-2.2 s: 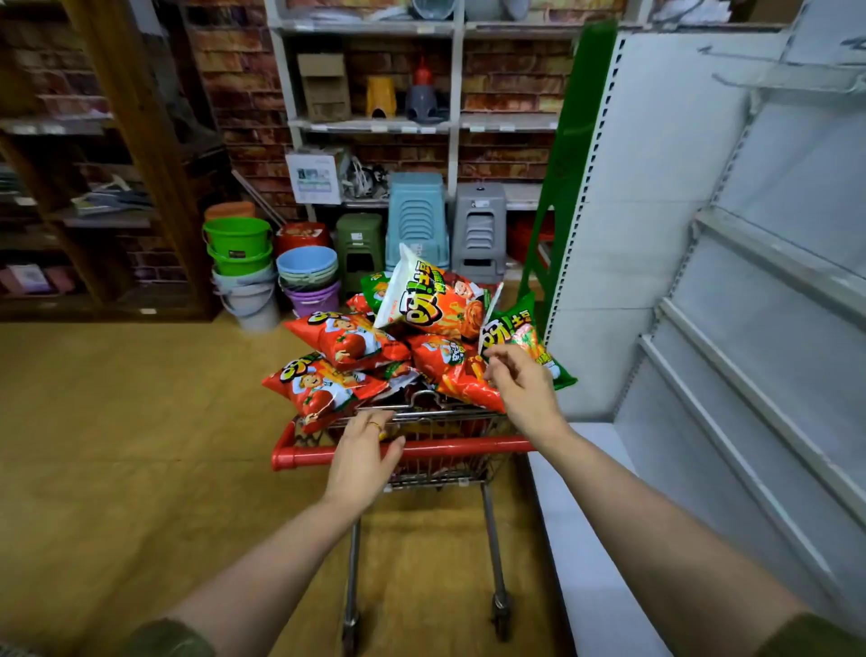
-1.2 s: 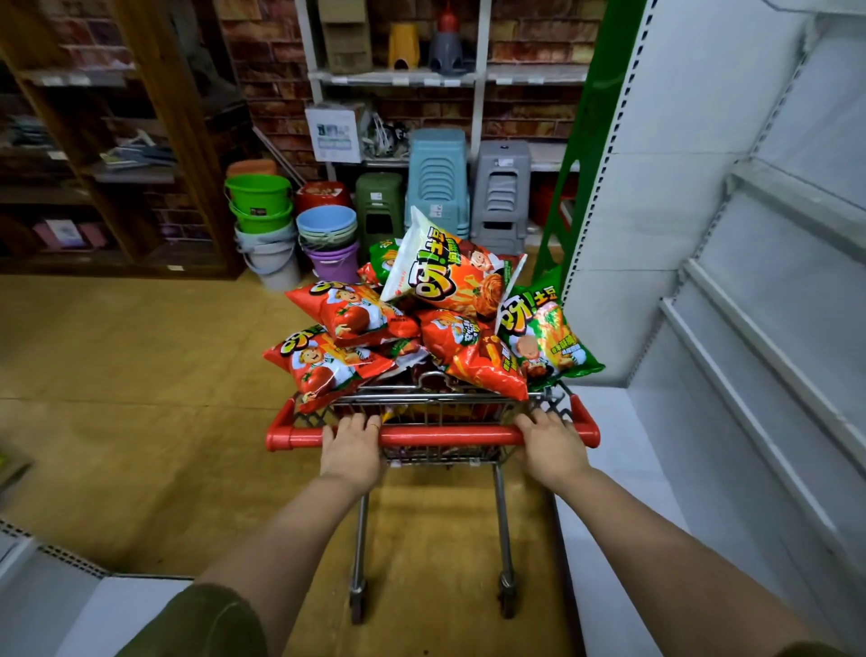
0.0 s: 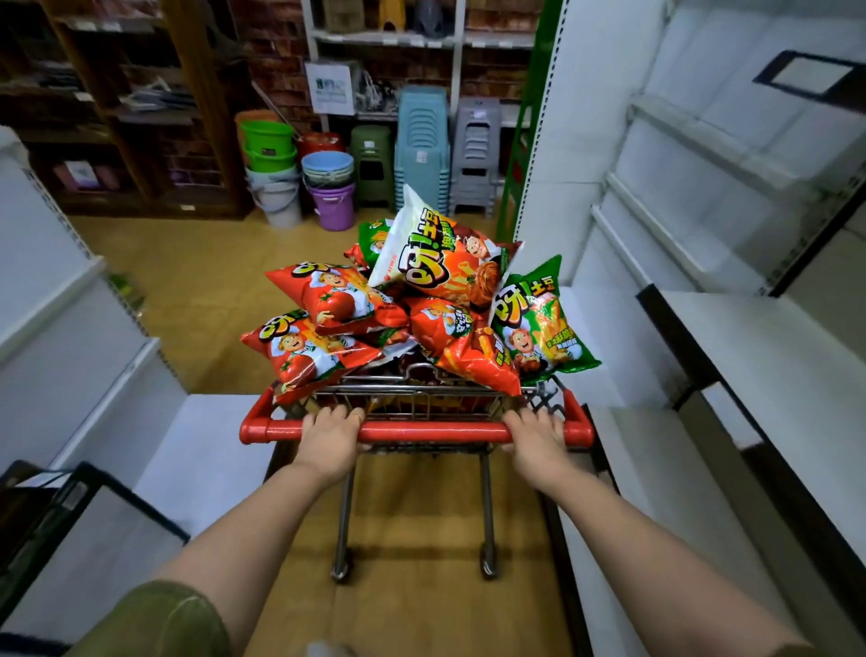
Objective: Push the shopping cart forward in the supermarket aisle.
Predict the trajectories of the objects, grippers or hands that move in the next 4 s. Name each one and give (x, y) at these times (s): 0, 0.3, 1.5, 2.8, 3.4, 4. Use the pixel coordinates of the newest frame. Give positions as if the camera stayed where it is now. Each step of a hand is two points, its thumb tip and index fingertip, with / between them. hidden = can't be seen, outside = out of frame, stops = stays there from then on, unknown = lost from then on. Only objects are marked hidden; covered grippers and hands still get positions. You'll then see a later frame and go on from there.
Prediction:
shopping cart with red handle: (417, 400) (407, 520) hidden hidden hidden hidden
left hand: (372, 433)/(363, 405) (348, 583)/(341, 537) unknown
right hand: (504, 432)/(499, 411) (524, 580)/(518, 547) unknown

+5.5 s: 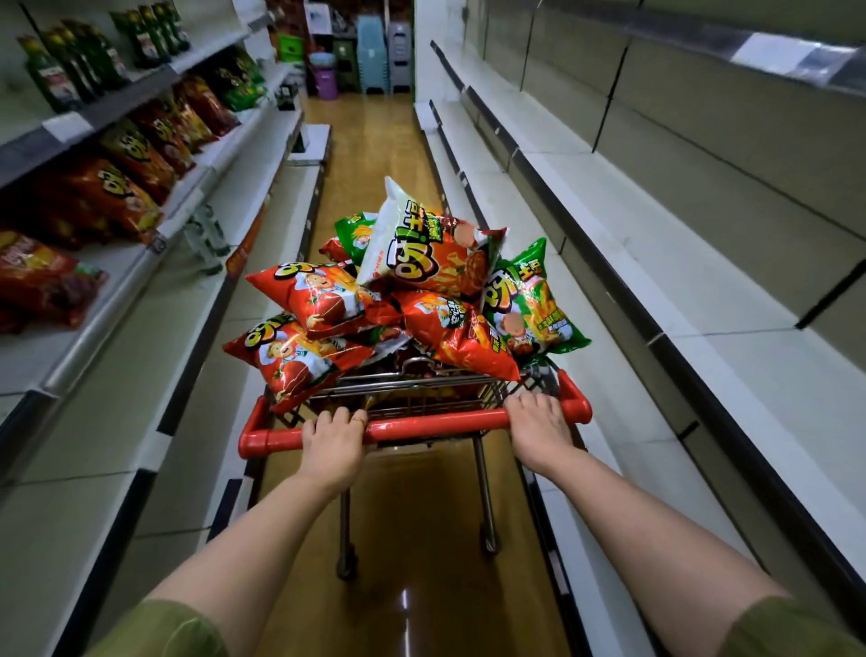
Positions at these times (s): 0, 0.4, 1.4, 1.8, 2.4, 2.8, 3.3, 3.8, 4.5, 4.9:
shopping cart with red handle: (413, 396) (421, 523) outside outside hidden hidden hidden hidden hidden hidden
left hand: (373, 435)/(368, 414) (375, 633)/(362, 584) unknown
right hand: (520, 419)/(505, 399) (576, 607)/(555, 565) outside unknown

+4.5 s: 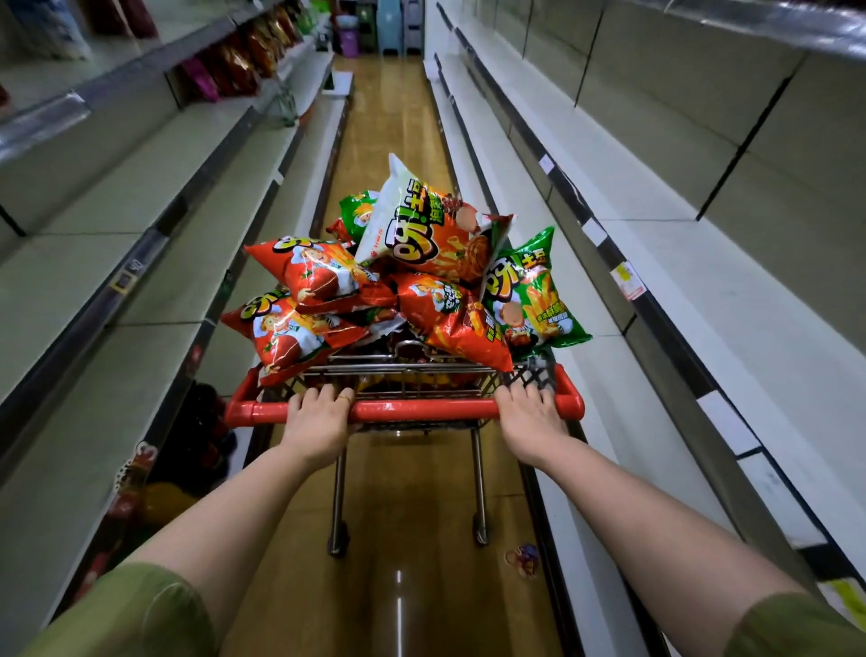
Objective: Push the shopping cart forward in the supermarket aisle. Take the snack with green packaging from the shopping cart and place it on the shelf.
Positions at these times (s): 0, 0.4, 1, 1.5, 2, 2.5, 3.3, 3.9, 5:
shopping cart with red handle: (405, 375) (408, 411) (407, 445) stops
green snack bag: (530, 298) (530, 298) (530, 298) (530, 298) (530, 298) (530, 298) (554, 355) (571, 343) (557, 245)
white and orange snack bag: (430, 229) (430, 229) (430, 229) (430, 229) (440, 285) (436, 291) (438, 291) (437, 290) (468, 293)
left hand: (361, 412)/(353, 387) (358, 464)/(350, 433) (370, 534)/(344, 485) (439, 375)/(426, 368) (432, 308)/(410, 292) (441, 328)/(404, 289) (441, 344)/(396, 295) (442, 355)/(403, 310) (461, 301)/(412, 266)
right hand: (502, 408)/(497, 389) (509, 462)/(504, 432) (511, 531)/(506, 479) (496, 316)/(490, 323) (530, 242)/(523, 249) (516, 302)/(518, 287) (521, 379)/(586, 332) (548, 356)/(602, 321) (535, 284)/(579, 221)

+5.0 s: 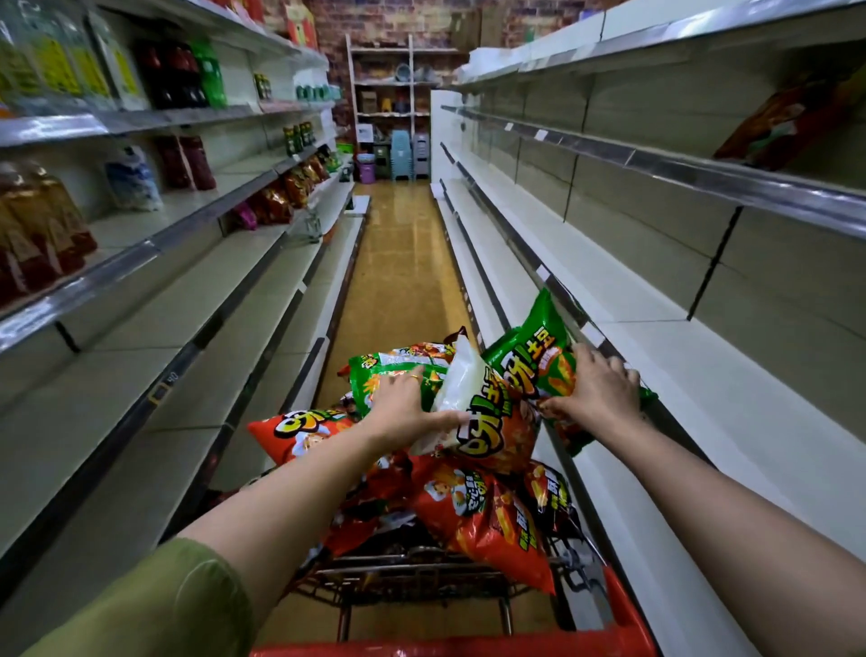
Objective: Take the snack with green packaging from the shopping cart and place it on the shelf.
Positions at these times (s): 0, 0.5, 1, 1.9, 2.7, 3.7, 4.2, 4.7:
green snack bag: (552, 368) (579, 354) (492, 348) (492, 340) (500, 326) (654, 347) outside outside
green snack bag: (395, 375) (395, 375) (395, 375) (413, 382) (377, 326) (494, 350) (648, 235) outside
white and orange snack bag: (476, 410) (479, 395) (400, 451) (401, 421) (401, 421) (401, 421) hidden hidden
left hand: (470, 418)/(425, 383) (469, 410)/(447, 375) (374, 413)/(365, 447) (402, 362)/(350, 356) (376, 322)/(359, 326) (527, 360)/(465, 327) (691, 246)/(629, 205) outside
right hand: (537, 398)/(572, 341) (561, 383)/(607, 339) (486, 379)/(530, 328) (485, 368)/(526, 320) (492, 354)/(536, 312) (633, 364)/(691, 315) outside unknown

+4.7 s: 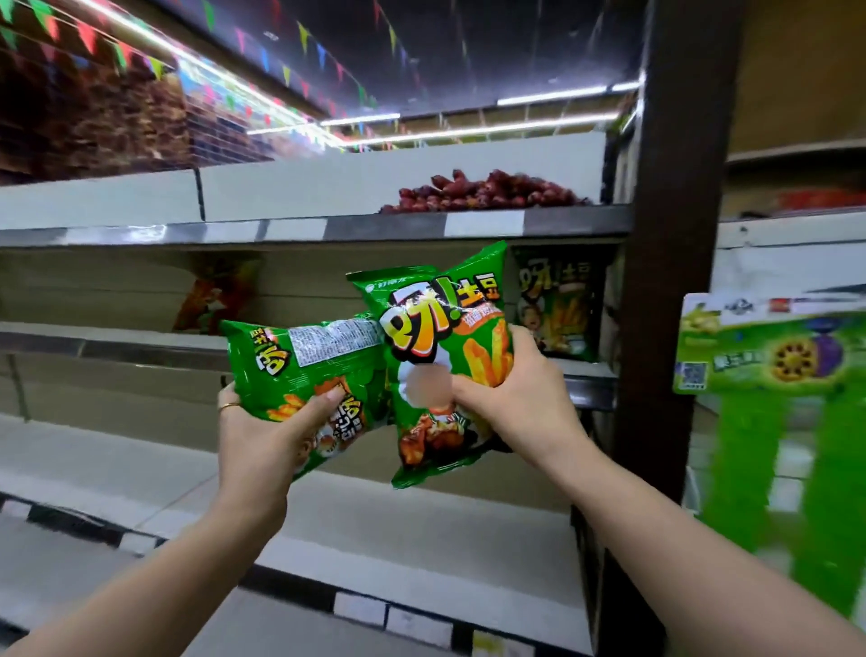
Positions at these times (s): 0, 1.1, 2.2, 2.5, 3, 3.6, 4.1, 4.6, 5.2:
green snack bag: (444, 363) (464, 300) (472, 295) (451, 285) (448, 260) (448, 260) hidden hidden hidden
green snack bag: (309, 387) (348, 307) (378, 314) (389, 317) (397, 308) (419, 305) (468, 311) stops
left hand: (340, 398)/(283, 368) (364, 308)/(318, 296) (378, 311)/(349, 301) (385, 320)/(364, 301) (380, 283)/(388, 296) (423, 326)/(412, 300) (459, 327)/(436, 306) (461, 333)/(444, 300) (460, 333)/(445, 303)
right hand: (434, 378)/(483, 339) (446, 287)/(471, 298) (465, 312)/(482, 303) (456, 273)/(463, 281) (408, 346)/(409, 265) (439, 340)/(445, 297) (470, 321)/(481, 321) (532, 298)/(595, 273) (539, 302)/(587, 286)

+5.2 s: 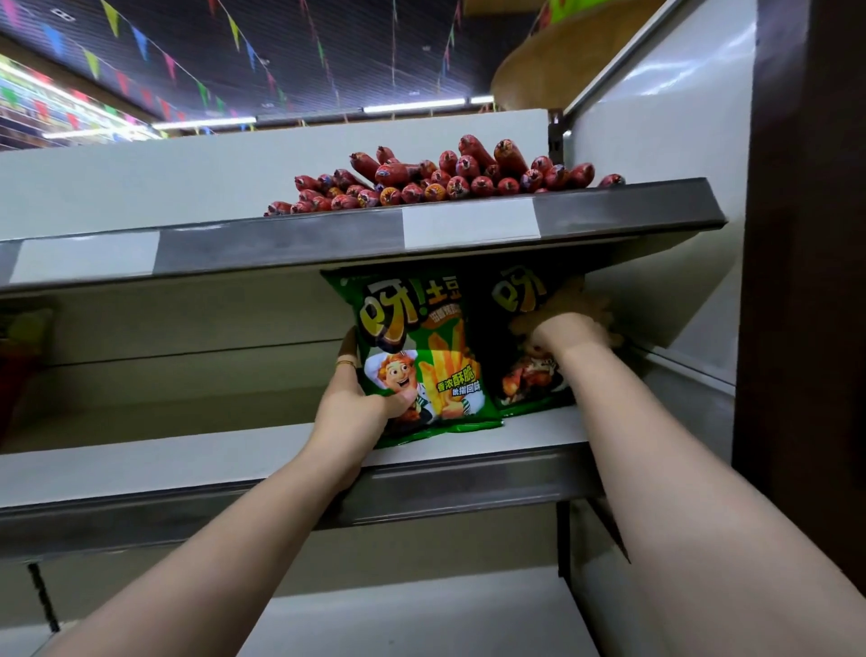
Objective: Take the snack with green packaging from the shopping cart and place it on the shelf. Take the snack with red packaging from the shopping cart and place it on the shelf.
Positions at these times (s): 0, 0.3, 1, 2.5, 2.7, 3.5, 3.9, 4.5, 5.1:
green snack bag: (536, 333) (528, 332) (554, 340) hidden hidden hidden hidden hidden hidden
left hand: (415, 393)/(380, 348) (421, 387)/(393, 347) (368, 378)/(329, 339) unknown
right hand: (508, 328)/(558, 299) (501, 330)/(544, 314) (399, 311)/(423, 279) unknown

